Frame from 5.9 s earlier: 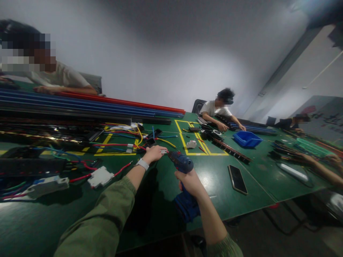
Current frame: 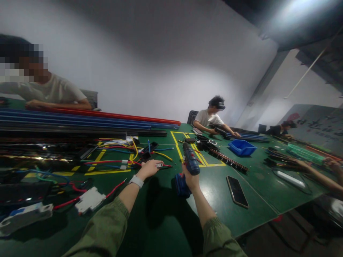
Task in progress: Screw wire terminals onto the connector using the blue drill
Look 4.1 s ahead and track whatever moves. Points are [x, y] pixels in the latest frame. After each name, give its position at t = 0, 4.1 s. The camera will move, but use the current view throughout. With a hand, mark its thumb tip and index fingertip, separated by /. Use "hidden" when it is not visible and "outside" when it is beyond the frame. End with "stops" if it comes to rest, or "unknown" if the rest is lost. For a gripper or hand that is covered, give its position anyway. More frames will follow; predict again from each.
right hand: [183, 165]/[183, 164] [167, 178]/[164, 163]

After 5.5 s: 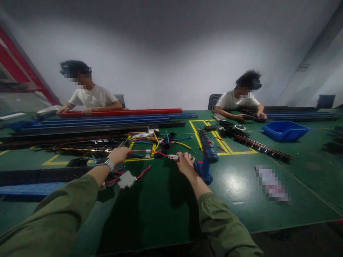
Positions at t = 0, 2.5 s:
white connector block with red wires: [174, 157] [131, 163]
red and blue wire bundle with small white plug: [148, 153] [95, 148]
left hand: [127, 156]/[130, 153] [92, 147]/[95, 139]
right hand: [177, 160]/[178, 155] [135, 165]/[136, 160]

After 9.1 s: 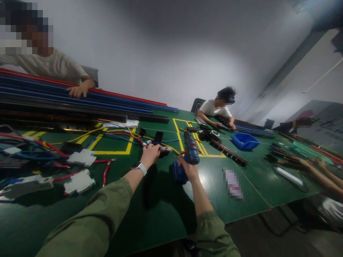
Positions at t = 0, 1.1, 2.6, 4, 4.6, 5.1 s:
blue cordless drill: [186, 158] [184, 183] stops
right hand: [181, 158]/[182, 153] [174, 172]/[173, 166] [174, 174]/[173, 170] stops

